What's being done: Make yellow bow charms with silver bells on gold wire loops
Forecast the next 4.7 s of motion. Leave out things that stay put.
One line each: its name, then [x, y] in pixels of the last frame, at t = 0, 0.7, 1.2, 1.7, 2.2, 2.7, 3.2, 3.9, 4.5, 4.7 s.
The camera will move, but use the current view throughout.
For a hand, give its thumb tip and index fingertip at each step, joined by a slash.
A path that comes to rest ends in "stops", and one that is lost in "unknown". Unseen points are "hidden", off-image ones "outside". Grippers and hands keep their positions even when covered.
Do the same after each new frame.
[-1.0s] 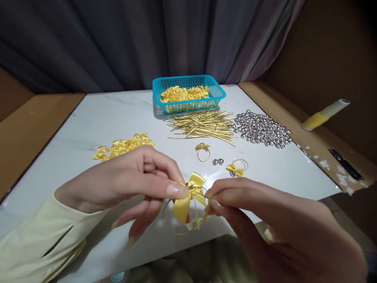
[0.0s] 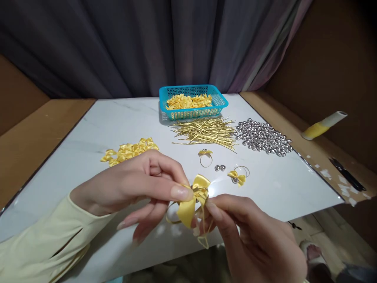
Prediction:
yellow bow charm with silver bell and gold wire loop: [194, 197] [193, 202] [193, 203] [192, 189] [201, 184] [199, 173] [198, 172] [206, 209] stops
yellow bow charm with silver bell and gold wire loop: [206, 155] [206, 155] [206, 155] [206, 155] [206, 155] [206, 155] [208, 149] [208, 169] stops
sewing needle with yellow thread: [205, 198] [204, 202] [205, 202] [204, 192] [213, 190] [216, 160] hidden hidden hidden hidden
right hand: [214, 209]/[204, 212] [211, 219]/[203, 215] [215, 219]/[205, 216] [213, 203]/[203, 201] [223, 196]/[217, 200] [223, 162]/[218, 166] [218, 153]/[212, 160] [217, 170]/[214, 179] [214, 172]/[217, 180] [212, 173]/[216, 179]

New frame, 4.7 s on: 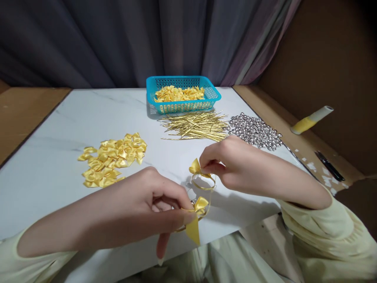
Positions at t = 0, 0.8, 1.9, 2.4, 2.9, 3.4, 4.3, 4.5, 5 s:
yellow bow charm with silver bell and gold wire loop: [200, 171] [202, 172] [197, 184] stops
sewing needle with yellow thread: hidden hidden [216, 213] [209, 219] [211, 216] [211, 216] [212, 215] stops
left hand: [191, 221]/[190, 243] [197, 218]/[189, 242] [196, 214]/[187, 230] [195, 222]/[192, 239] [197, 221]/[189, 241] [198, 221]/[188, 239] [191, 220]/[194, 233] [189, 221]/[192, 231] [194, 212]/[186, 232]
right hand: [204, 172]/[208, 179] [207, 171]/[211, 178] [232, 221]/[228, 236] [225, 226]/[215, 243] [225, 226]/[218, 240] [227, 225]/[217, 240] [230, 224]/[220, 240] [227, 223]/[217, 236] [225, 224]/[224, 239]

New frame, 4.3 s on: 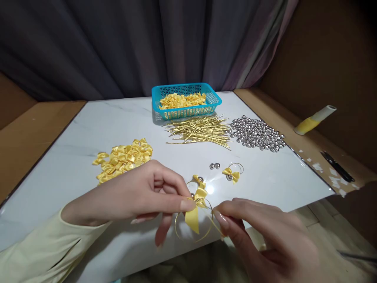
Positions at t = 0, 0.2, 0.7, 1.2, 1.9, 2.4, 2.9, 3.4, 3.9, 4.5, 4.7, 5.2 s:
yellow bow charm with silver bell and gold wire loop: [196, 204] [196, 203] [196, 200] [195, 200] [194, 196] [194, 196] [196, 201] [197, 208] [197, 219] [198, 223] [198, 222] [195, 213]
sewing needle with yellow thread: [210, 209] [209, 209] [208, 207] [208, 207] [204, 203] [205, 203] hidden [221, 101] [176, 54] [150, 98] [147, 113] [160, 135]
left hand: [192, 214]/[195, 225] [190, 215]/[193, 223] [194, 205]/[187, 223] [194, 204]/[187, 220] [193, 197]/[185, 213] [198, 199]/[191, 214] [198, 207]/[192, 218] [197, 210]/[192, 229] [201, 225]/[192, 244] [200, 229]/[190, 249] [201, 225]/[191, 246] [190, 221]/[180, 242]
right hand: [226, 217]/[217, 230] [224, 217]/[214, 227] [221, 217]/[219, 228] [220, 217]/[215, 226] [215, 216]/[207, 219] [217, 211]/[209, 219] unknown

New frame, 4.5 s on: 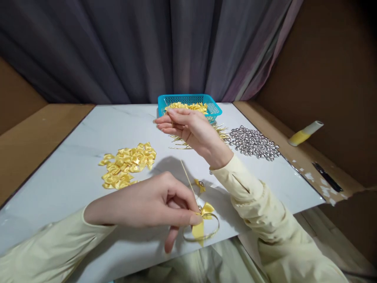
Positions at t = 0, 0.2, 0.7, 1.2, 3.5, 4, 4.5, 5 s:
yellow bow charm with silver bell and gold wire loop: [202, 217] [202, 215] [200, 208] [200, 212] hidden [196, 201] [198, 210] [203, 210]
sewing needle with yellow thread: [166, 108] [160, 120] [168, 139] [190, 113] [247, 105] [242, 89] hidden [251, 141]
left hand: [204, 221]/[195, 240] [205, 217]/[195, 238] [196, 213]/[185, 233] [196, 215]/[183, 237] unknown
right hand: [166, 109]/[162, 118] [159, 125]/[157, 130] [166, 141]/[163, 144] [189, 114]/[188, 115] [251, 104]/[259, 109] unknown

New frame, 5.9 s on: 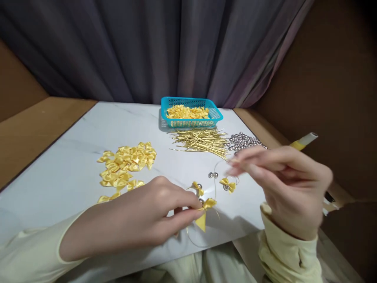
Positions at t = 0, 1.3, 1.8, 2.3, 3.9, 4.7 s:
yellow bow charm with silver bell and gold wire loop: [204, 209] [205, 206] [205, 205] [205, 205] [205, 211] [206, 218]
sewing needle with yellow thread: [242, 160] [277, 152] [228, 154] [185, 147] [299, 128] [224, 140]
left hand: [200, 209]/[198, 225] [182, 217]/[184, 234] unknown
right hand: [261, 171]/[267, 174] [269, 157]/[276, 159] [232, 155]/[234, 156] [185, 148]/[187, 151] [280, 135]/[287, 138] [225, 142]/[228, 151]

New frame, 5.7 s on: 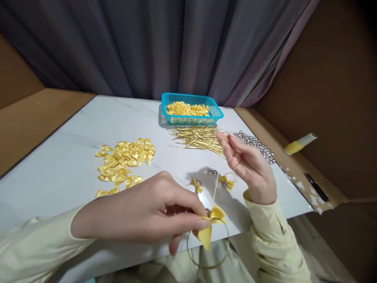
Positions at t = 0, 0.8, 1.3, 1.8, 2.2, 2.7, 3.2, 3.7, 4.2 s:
yellow bow charm with silver bell and gold wire loop: [210, 222] [208, 234] [211, 215] [207, 201] [207, 204] stops
sewing needle with yellow thread: [227, 134] [260, 125] [285, 202] hidden hidden hidden hidden hidden hidden
left hand: [207, 224]/[203, 246] [206, 235]/[197, 255] [209, 220]/[204, 237] [207, 204]/[200, 221] [206, 208]/[201, 224] [205, 208]/[201, 223] [205, 207]/[201, 222] [205, 208]/[200, 223] [206, 213]/[201, 225]
right hand: [228, 138]/[231, 135] [253, 130]/[260, 134] [288, 212]/[292, 215] [310, 269]/outside [238, 220]/[242, 232] [219, 221]/[212, 226] [220, 218]/[210, 217] [221, 218]/[212, 219] [222, 216]/[215, 223]

